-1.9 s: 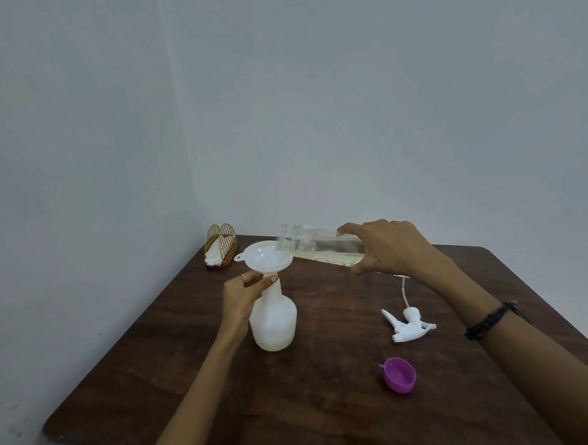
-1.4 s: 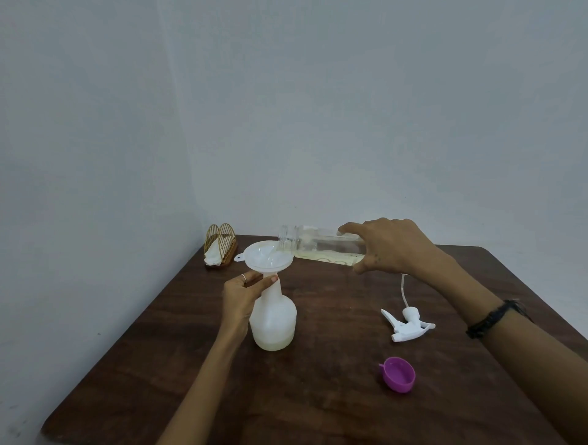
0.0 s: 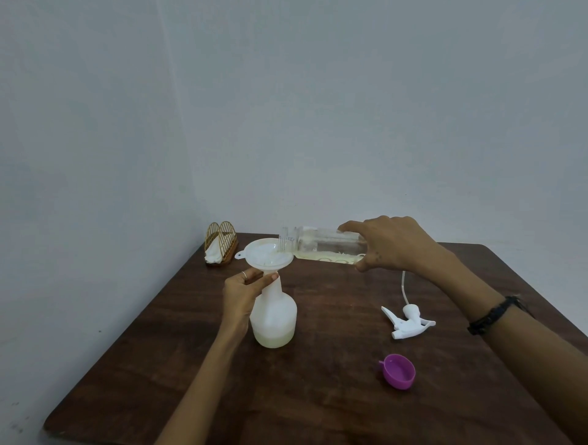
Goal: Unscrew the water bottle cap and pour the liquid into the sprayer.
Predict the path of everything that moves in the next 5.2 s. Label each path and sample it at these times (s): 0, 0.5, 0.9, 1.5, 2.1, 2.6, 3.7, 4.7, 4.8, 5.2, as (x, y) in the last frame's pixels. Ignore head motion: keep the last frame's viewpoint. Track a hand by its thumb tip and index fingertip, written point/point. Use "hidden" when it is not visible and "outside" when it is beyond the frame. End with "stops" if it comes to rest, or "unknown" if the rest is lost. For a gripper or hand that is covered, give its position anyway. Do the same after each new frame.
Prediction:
clear water bottle with white lettering: (334, 245) (335, 246) (335, 247) (335, 246) (335, 246) (335, 253) (332, 262) (332, 246) stops
right hand: (349, 255)/(334, 217) (350, 256)/(335, 218) (350, 256)/(335, 218) (350, 254)/(334, 215) (350, 254)/(334, 216) (348, 272)/(338, 234) (323, 287)/(333, 256) (343, 251)/(328, 213) stops

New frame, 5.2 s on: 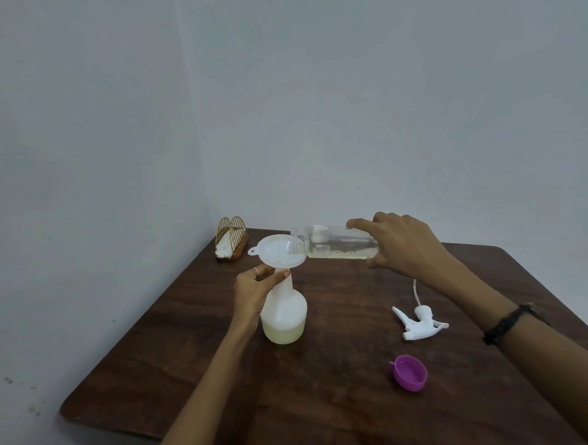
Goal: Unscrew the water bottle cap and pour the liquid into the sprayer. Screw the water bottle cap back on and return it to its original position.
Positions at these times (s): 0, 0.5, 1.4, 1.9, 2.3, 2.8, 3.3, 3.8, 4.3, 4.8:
clear water bottle with white lettering: (345, 242) (348, 257) (355, 287) (353, 305) (347, 306) stops
purple bottle cap: (410, 373) (410, 373) (410, 373) (410, 373) (410, 373) (403, 367) (391, 302) (358, 256) (352, 259) (353, 262)
left hand: (289, 272)/(284, 261) (288, 271)/(283, 261) (282, 286)/(274, 268) (306, 332)/(304, 315) (358, 347)/(340, 315) (359, 351)/(342, 324) stops
right hand: (359, 246)/(342, 209) (354, 276)/(352, 241) (334, 304)/(356, 277) (329, 329)/(353, 300) (328, 335)/(344, 301) (383, 366)/(378, 330) (374, 301)/(385, 276) (346, 258)/(366, 252) (345, 266)/(343, 245) (352, 271)/(353, 246)

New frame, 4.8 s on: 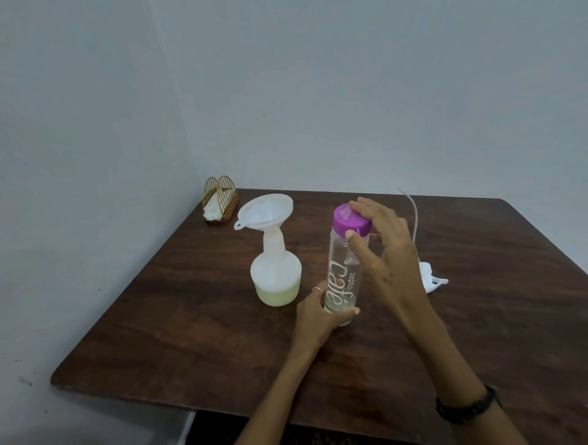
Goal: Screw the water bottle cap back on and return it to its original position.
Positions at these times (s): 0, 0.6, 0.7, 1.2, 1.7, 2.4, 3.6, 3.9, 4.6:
right hand: (349, 231)/(350, 202) (358, 227)/(348, 201) (354, 232)/(353, 204) (367, 226)/(352, 200) (326, 227)/(362, 210) (327, 226)/(361, 190) (398, 220)/(392, 213) (398, 208)/(381, 197) (390, 218)/(379, 210)

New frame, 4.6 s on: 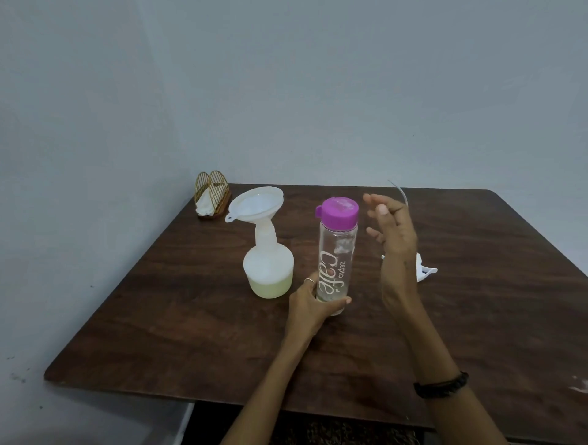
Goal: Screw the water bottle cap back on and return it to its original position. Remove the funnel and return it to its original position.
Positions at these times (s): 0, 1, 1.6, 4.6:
clear water bottle with white lettering: (335, 261) (334, 262) (335, 258) (264, 161)
purple bottle cap: (339, 213) (340, 213) (339, 214) (260, 133)
left hand: (352, 301)/(330, 276) (351, 303)/(333, 277) (350, 304)/(327, 266) (304, 249)/(301, 236)
right hand: (378, 207)/(367, 200) (324, 221)/(360, 214) (323, 294)/(341, 258) (313, 223)/(306, 217)

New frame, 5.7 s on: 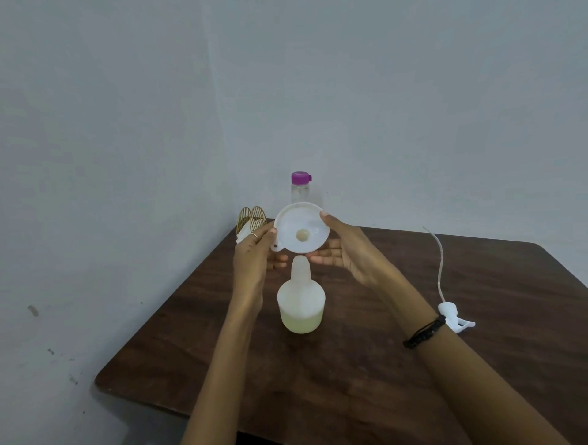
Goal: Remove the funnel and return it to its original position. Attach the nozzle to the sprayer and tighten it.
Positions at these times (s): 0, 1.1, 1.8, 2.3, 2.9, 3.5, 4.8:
white plastic funnel: (301, 228) (325, 234) (352, 232) (337, 233) (330, 235) stops
white spray nozzle with tube: (452, 320) (452, 320) (452, 320) (452, 320) (452, 320) (452, 320) (422, 304)
left hand: (273, 226)/(278, 221) (295, 229)/(295, 220) (356, 241)/(349, 228) (372, 237)/(359, 233) (371, 252)/(363, 246) (400, 321)/(395, 308) (414, 318)/(411, 309)
right hand: (319, 212)/(311, 221) (342, 213)/(329, 218) (348, 239)/(357, 224) (339, 244)/(336, 228) (351, 239)/(347, 228) (403, 299)/(396, 290) (414, 293)/(418, 276)

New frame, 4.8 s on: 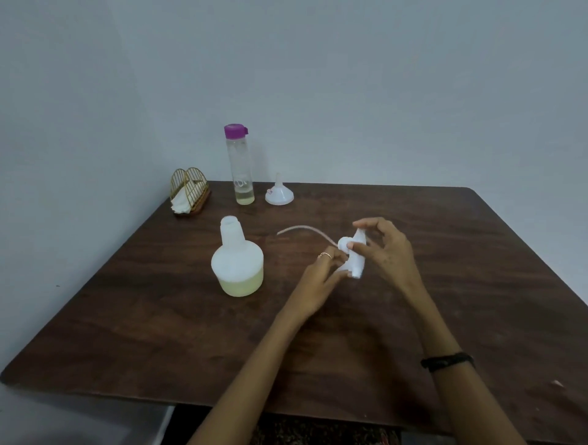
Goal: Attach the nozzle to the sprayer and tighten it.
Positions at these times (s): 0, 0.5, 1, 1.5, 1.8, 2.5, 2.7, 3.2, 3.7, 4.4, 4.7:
white spray nozzle with tube: (355, 254) (286, 181) (190, 90) (157, 81) (121, 65) (101, 118) (95, 113) (140, 119) (190, 158) (213, 197) (211, 203)
left hand: (349, 268)/(347, 260) (290, 187)/(293, 189) (188, 102)/(210, 116) (141, 90)/(163, 96) (115, 88)/(135, 77) (109, 141)/(117, 128) (106, 137)/(113, 126) (137, 137)/(145, 133) (194, 171)/(200, 167) (206, 211)/(214, 206) (217, 227)/(220, 221)
right hand: (348, 244)/(352, 227) (284, 202)/(281, 158) (200, 167)/(199, 76) (248, 205)/(240, 198) (255, 163)/(244, 157) (240, 176)/(229, 152) (238, 173)/(228, 146) (217, 209)/(218, 198) (230, 165)/(224, 153) (224, 198)/(211, 183) (223, 203)/(215, 191)

